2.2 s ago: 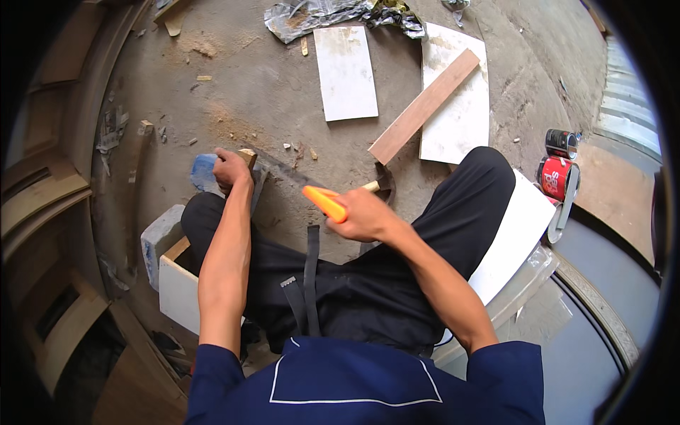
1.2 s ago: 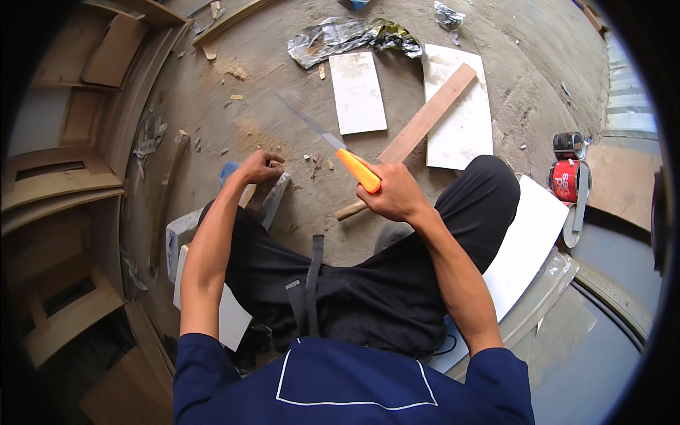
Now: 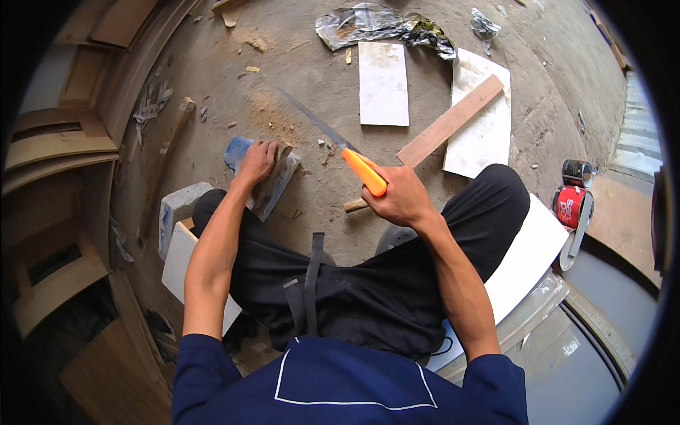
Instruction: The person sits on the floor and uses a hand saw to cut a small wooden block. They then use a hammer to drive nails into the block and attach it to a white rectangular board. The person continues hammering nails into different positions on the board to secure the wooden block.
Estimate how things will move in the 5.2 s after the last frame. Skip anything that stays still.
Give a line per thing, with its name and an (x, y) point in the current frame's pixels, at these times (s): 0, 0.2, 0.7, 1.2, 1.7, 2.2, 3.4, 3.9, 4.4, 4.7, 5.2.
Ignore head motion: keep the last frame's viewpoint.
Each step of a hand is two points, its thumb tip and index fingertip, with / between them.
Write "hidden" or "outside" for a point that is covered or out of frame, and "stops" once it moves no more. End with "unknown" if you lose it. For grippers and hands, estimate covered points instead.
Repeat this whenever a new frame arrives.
hand saw with orange handle: (335, 137) (333, 139) (335, 143) (330, 162) (296, 159) (294, 162) (290, 150) (295, 158) stops
left hand: (274, 143)/(276, 144) (278, 141)/(275, 139) (293, 144)/(277, 139) (281, 141)/(274, 143) (273, 143)/(271, 147) (274, 151)/(271, 149) stops
right hand: (365, 190)/(373, 185) (367, 189)/(375, 186) (368, 193)/(377, 191) (353, 202)/(362, 198) (326, 210)/(333, 206) (329, 215)/(334, 209) (318, 196)/(325, 191) (334, 208)/(337, 203) (326, 197)/(332, 195) (334, 199)/(338, 196) (330, 200)/(337, 196)

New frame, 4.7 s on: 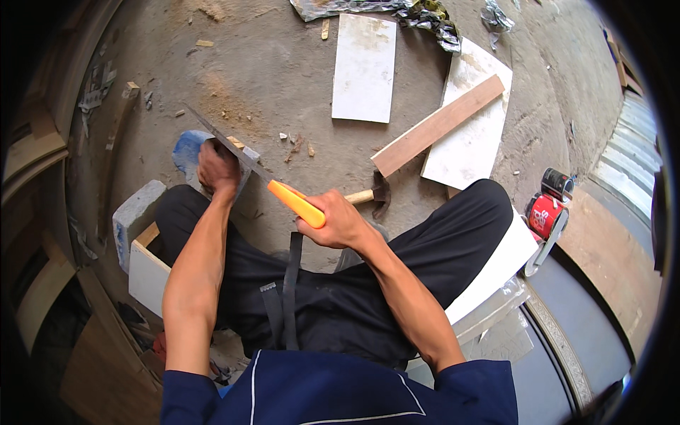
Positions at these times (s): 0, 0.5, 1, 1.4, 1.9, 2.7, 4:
hand saw with orange handle: (255, 167) (252, 168) (262, 171) (268, 185) (291, 201) (239, 154) (259, 170)
left hand: (222, 143)/(220, 144) (224, 142)/(220, 143) (222, 139)/(220, 142) (225, 142)/(221, 145) (208, 134)/(216, 141) (213, 133)/(226, 144) (204, 131)/(219, 143)
right hand: (301, 223)/(304, 217) (296, 225)/(304, 218) (308, 228)/(314, 222) (314, 247)/(323, 239) (341, 261)/(348, 256) (278, 208)/(287, 203) (308, 229)/(315, 219)

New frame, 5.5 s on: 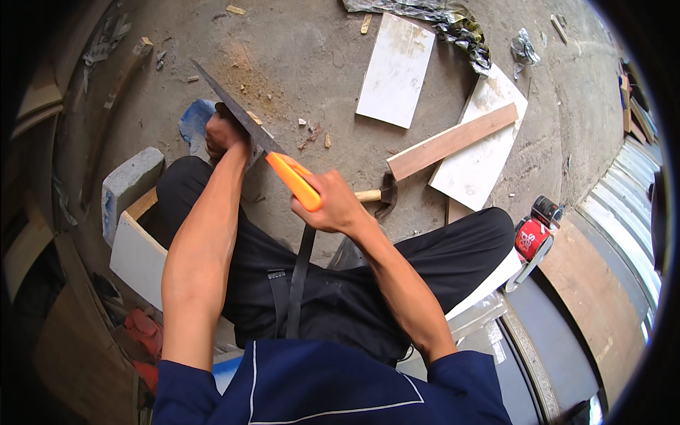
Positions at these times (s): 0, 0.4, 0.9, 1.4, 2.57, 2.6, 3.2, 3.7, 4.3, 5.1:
hand saw with orange handle: (258, 136) (277, 153) (263, 139) (261, 137) (262, 135) (261, 132) (246, 118) (264, 133) (260, 132) (259, 124)
right hand: (294, 202)/(302, 196) (316, 223)/(317, 212) (297, 207)/(301, 198) (302, 204)/(311, 200) (300, 193)/(307, 191) (302, 194)/(308, 193) (284, 182)/(291, 178) (301, 199)/(305, 194) (297, 198)/(305, 192) (292, 180)/(301, 175)

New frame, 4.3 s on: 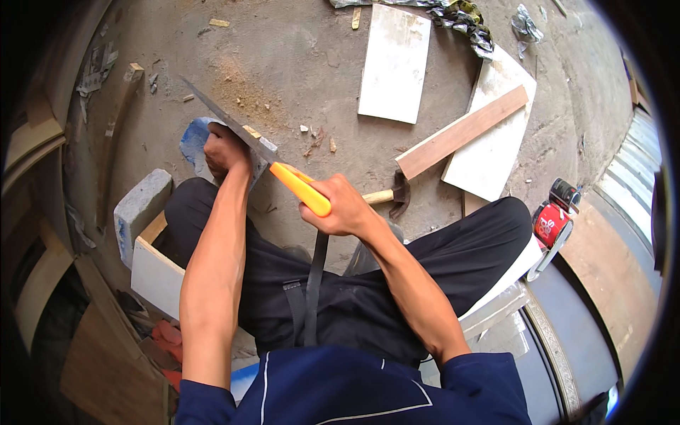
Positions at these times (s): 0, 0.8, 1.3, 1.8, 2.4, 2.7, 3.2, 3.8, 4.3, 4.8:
hand saw with orange handle: (258, 149) (252, 141) (247, 149) (253, 151) (265, 148) (261, 138) (257, 144) (256, 157) (352, 181) (371, 178)
small wooden block: (248, 135) (247, 139) (249, 137) (251, 137) (244, 133) (242, 135) (247, 136) (250, 130) (261, 119) (293, 138)
left hand: (211, 123)/(226, 136) (211, 122)/(224, 135) (213, 126)/(226, 135) (213, 121)/(226, 135) (211, 123)/(225, 136) (209, 123)/(220, 138) (212, 120)/(223, 134) (216, 113)/(226, 126) (275, 117)/(253, 112) (291, 81)/(313, 102)
right hand: (304, 211)/(312, 204) (297, 193)/(306, 187) (302, 194)/(312, 190) (298, 201)/(307, 199) (303, 203)/(307, 199) (292, 193)/(297, 188) (296, 190)/(307, 185) (288, 179)/(299, 174) (391, 164)/(401, 154) (390, 147)/(404, 140)

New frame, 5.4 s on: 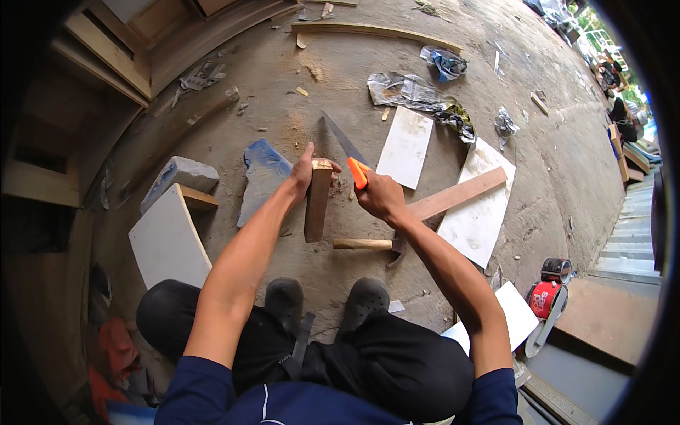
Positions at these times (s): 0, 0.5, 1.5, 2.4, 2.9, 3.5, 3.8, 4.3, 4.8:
hand saw with orange handle: (350, 151) (348, 167) (341, 169) stops
small wooden block: (318, 199) (294, 224) (299, 210) (300, 205) (300, 207) (298, 209) stops
claw hammer with wooden handle: (372, 244) (372, 244) (372, 247) (372, 208) (338, 216) (325, 215) (325, 220) (322, 217) (320, 209)
left hand: (311, 140)/(340, 171) (274, 161)/(297, 189) (316, 216)/(294, 201) (311, 215)/(295, 202) stops
right hand: (360, 187)/(365, 185) (356, 213)/(358, 209) (358, 240)/(369, 243) (356, 235)/(361, 236) (314, 236)/(325, 242) (320, 237)/(331, 244) (320, 238)/(331, 243) (318, 234)/(329, 239) (320, 228)/(331, 232)

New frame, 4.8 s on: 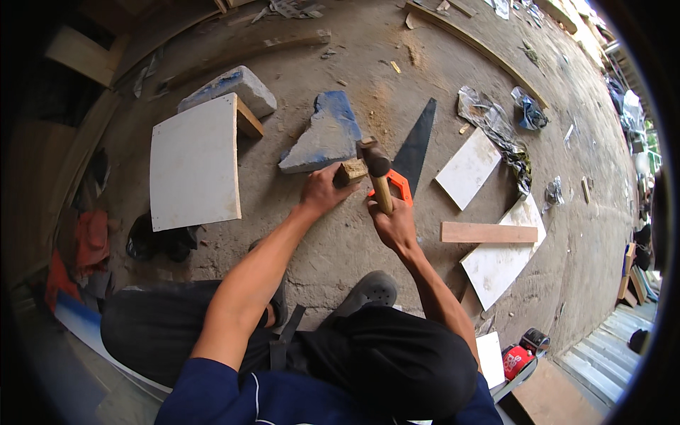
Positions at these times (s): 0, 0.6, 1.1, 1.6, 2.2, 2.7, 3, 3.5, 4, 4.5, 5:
small wooden block: (351, 172) (354, 173) (351, 170) (346, 172) (322, 176) (312, 170) (307, 177) (311, 182) (315, 188) stops
claw hammer with wooden handle: (380, 187) (384, 187) (391, 178) (371, 175) (351, 182) (337, 121) (337, 140) (347, 191) (351, 195) (336, 207) (344, 216)
left hand: (360, 187)/(348, 167) (364, 184)/(351, 164) (360, 180)/(346, 163) (356, 181)/(342, 164) (332, 183)/(317, 168) (317, 183)/(305, 158) (314, 189)/(304, 169) (318, 194)/(304, 174) (319, 198)/(306, 179) stops
right hand: (372, 205)/(379, 214) (377, 205)/(382, 211) (379, 199)/(384, 205) (373, 201)/(381, 208) (351, 210)/(364, 217) (336, 150)/(357, 160) (331, 147)/(343, 174) (330, 217)/(340, 214) (327, 210)/(336, 213) (313, 223)/(329, 221) (325, 229)/(340, 228)

